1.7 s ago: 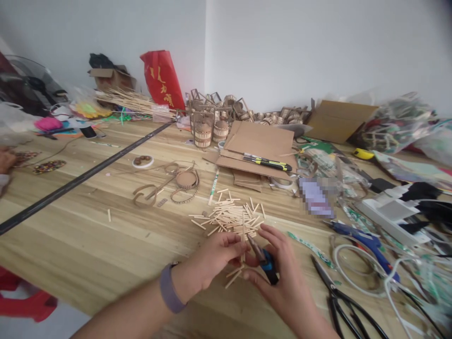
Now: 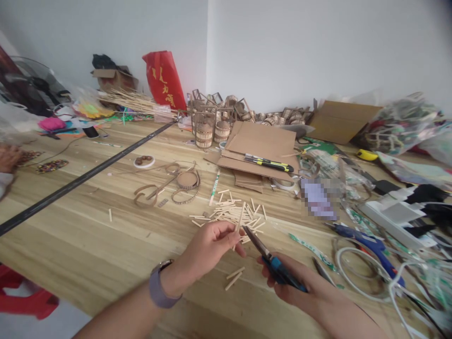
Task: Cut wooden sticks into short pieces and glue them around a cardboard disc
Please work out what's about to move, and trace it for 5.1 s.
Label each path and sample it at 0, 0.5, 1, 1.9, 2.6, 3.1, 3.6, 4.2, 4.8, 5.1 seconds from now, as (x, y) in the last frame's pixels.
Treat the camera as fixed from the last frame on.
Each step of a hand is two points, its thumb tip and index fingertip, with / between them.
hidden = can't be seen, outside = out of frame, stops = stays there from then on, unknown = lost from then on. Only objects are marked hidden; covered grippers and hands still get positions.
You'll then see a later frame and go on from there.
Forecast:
blue-handled pliers: (273, 264) (268, 263) (266, 265) (266, 267) (263, 263) (264, 263) (263, 265) (288, 257) (260, 255) (259, 254)
partly cut wooden stick: (239, 226) (250, 240) (255, 245) (256, 247) (255, 244) (256, 245) (257, 244) (260, 244) (244, 250) (243, 249)
left hand: (242, 233)/(242, 248) (250, 253)/(248, 265) (254, 259)/(255, 275) (250, 260)/(247, 282) (246, 256)/(248, 265) (249, 252)/(247, 277) (247, 252)/(242, 273) (246, 251)/(245, 262) (240, 258)/(245, 262) (237, 258)/(244, 262)
right hand: (272, 282)/(264, 276) (269, 285)/(259, 276) (267, 289)/(257, 279) (270, 290)/(257, 281) (265, 280)/(258, 279) (269, 291)/(257, 281) (264, 280)/(255, 278) (276, 253)/(270, 242) (263, 262)/(258, 260) (263, 262)/(256, 258)

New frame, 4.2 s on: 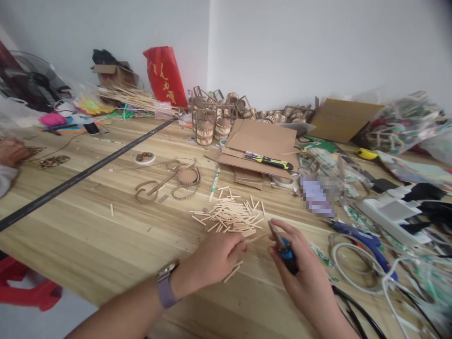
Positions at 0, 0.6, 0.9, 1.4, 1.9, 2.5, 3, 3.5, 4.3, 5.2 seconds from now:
blue-handled pliers: (285, 250) (257, 249) (256, 248) (278, 246) (256, 277) (276, 241) (274, 242) (272, 244) (306, 239) (260, 274)
partly cut wooden stick: (257, 238) (242, 244) (241, 243) (251, 250) hidden hidden hidden hidden hidden hidden
green and white chopstick wrapper: (215, 182) (215, 182) (215, 182) (215, 182) (215, 182) (215, 182) (215, 182) (216, 180) (273, 257) (259, 298)
small bunch of short stick pieces: (233, 271) (233, 271) (233, 271) (233, 271) (233, 271) (233, 271) (237, 250) (235, 243) stops
left hand: (244, 244)/(243, 255) (238, 251)/(243, 255) (235, 251)/(242, 256) (254, 250)/(249, 269) (256, 240)/(244, 259) (235, 220)/(240, 216) (238, 248)/(233, 257) (213, 195)/(208, 193) unknown
right hand: (273, 246)/(267, 236) (260, 255)/(255, 253) (260, 256)/(253, 251) (259, 246)/(262, 255) (263, 278)/(242, 268) (260, 241)/(263, 240) (263, 242)/(263, 241) (261, 244)/(261, 245) (289, 228)/(289, 242) (247, 272)/(252, 285)

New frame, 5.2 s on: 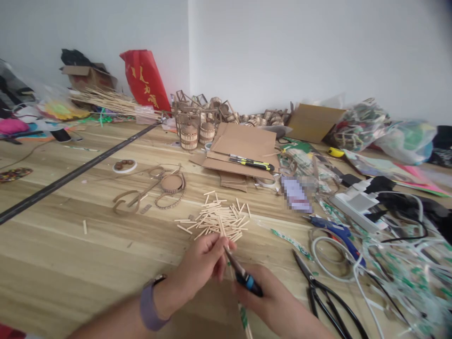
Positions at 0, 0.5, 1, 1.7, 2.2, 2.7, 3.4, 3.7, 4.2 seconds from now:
blue-handled pliers: (246, 279) (314, 256) outside (294, 237) (241, 253) (270, 238) (247, 253) (243, 251) (230, 263)
green and white chopstick wrapper: (242, 309) (318, 293) hidden hidden hidden hidden hidden hidden hidden
long wooden chopstick: (226, 247) (205, 236) (210, 243) (219, 263) (229, 258) (258, 248) (220, 219) (220, 212) (220, 207)
long wooden chopstick: (228, 247) (211, 235) (218, 245) (222, 267) (227, 261) (242, 236) stops
left hand: (230, 235)/(231, 253) (196, 203)/(197, 213) (205, 211)/(204, 220) (213, 219)/(214, 232) (221, 224)/(223, 237) (230, 237)/(231, 252) (230, 234)/(230, 248) (228, 234)/(230, 248) (229, 238)/(233, 252)
right hand: (233, 279)/(238, 292) (305, 257)/(311, 265) (425, 246)/outside (280, 239)/(282, 247) (234, 254)/(235, 267) (252, 236)/(261, 252) (224, 257)/(229, 242) (223, 260)/(232, 241) (228, 263)/(222, 266)

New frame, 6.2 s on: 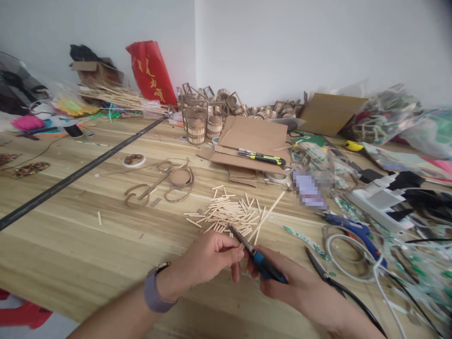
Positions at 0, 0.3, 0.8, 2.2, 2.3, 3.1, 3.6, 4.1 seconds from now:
blue-handled pliers: (257, 257) (256, 258) (254, 253) (260, 247) (257, 248) (261, 258) (268, 257) (254, 256)
long wooden chopstick: (262, 222) (262, 221) (259, 219) (271, 241) (269, 243) (273, 241) (257, 234) (244, 225)
left hand: (250, 253)/(253, 275) (247, 251)/(246, 275) (245, 246)/(246, 258) (238, 251)/(238, 260) (236, 251)/(237, 259) (241, 242)/(244, 250) (253, 251)/(250, 263) (251, 243)/(246, 253)
right hand: (264, 286)/(248, 269) (262, 280)/(252, 273) (255, 275)/(246, 265) (253, 248)/(254, 246) (249, 250)/(252, 248) (261, 264)/(248, 248) (256, 256)/(254, 234) (244, 258)/(245, 235)

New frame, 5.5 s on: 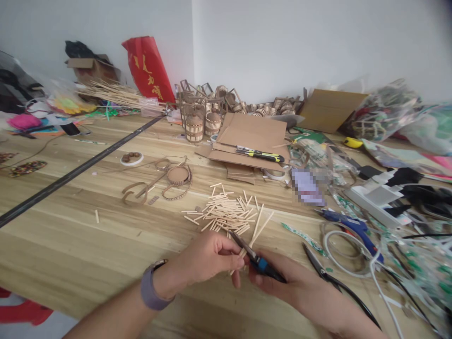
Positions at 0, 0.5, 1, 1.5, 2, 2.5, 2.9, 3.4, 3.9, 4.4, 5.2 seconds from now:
blue-handled pliers: (260, 264) (259, 264) (259, 264) (257, 262) (257, 262) (267, 249) (264, 245) (255, 244) (264, 258) (259, 260) (252, 250)
long wooden chopstick: (254, 239) (254, 241) (255, 240) (253, 238) (254, 237) (250, 206) (262, 241) (260, 243) (251, 261) (243, 263) (240, 241)
left hand: (248, 262)/(248, 277) (249, 264)/(243, 282) (243, 260)/(234, 284) (245, 250)/(244, 271) (242, 251)/(241, 268) (232, 227)/(235, 243) (240, 252)/(245, 258) (233, 250)/(234, 261) (245, 240)/(243, 255) (257, 260)/(255, 279) (251, 241)/(250, 253)
right hand: (252, 276)/(241, 272) (253, 277)/(246, 276) (252, 270)/(246, 273) (251, 278)/(245, 274) (250, 274)/(244, 270) (253, 254)/(252, 257) (257, 246)/(255, 239) (250, 245)/(255, 249) (256, 261)/(250, 259) (253, 266)/(243, 250) (239, 255)/(247, 231)

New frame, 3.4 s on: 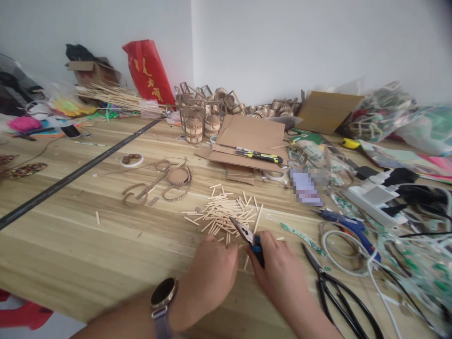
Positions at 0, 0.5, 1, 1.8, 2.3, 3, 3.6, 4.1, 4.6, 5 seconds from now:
blue-handled pliers: (255, 244) (263, 257) (259, 259) (252, 250) (269, 253) (260, 261) (259, 263) (256, 261) stops
long wooden chopstick: (260, 243) (250, 260) (243, 263) (240, 241) (229, 229) (250, 245) stops
left hand: (233, 250)/(234, 261) (245, 240)/(243, 255) (257, 260)/(255, 279) (251, 241)/(250, 252) (235, 228)/(233, 249) (248, 255)/(245, 276) (246, 255)/(248, 277) (244, 250)/(244, 262) stops
right hand: (250, 245)/(255, 249) (255, 261)/(250, 258) (253, 265)/(243, 250) (239, 254)/(246, 231) (257, 259)/(256, 261) (251, 273)/(244, 269) (252, 275)/(246, 271) (246, 267)/(244, 269) (248, 273)/(239, 267) (250, 274)/(244, 269)

